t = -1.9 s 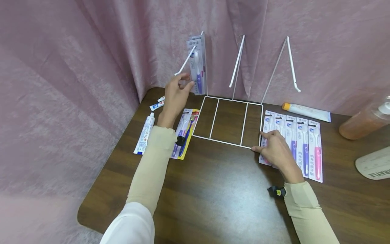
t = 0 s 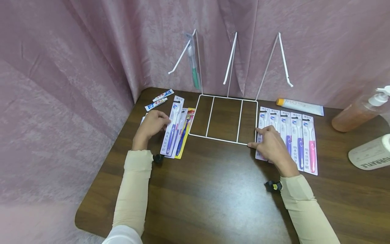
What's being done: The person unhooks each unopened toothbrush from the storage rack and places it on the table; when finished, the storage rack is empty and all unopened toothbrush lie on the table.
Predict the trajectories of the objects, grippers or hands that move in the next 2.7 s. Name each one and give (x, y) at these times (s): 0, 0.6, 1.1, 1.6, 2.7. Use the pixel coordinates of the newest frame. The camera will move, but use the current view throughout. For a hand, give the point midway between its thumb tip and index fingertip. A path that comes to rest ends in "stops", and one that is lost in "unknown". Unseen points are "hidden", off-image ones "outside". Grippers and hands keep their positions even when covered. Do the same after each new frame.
packaged purple toothbrush: (172, 127) (169, 131) (169, 133) (168, 134) (172, 128)
left hand: (168, 121) (166, 126) (166, 128) (166, 128) (183, 70)

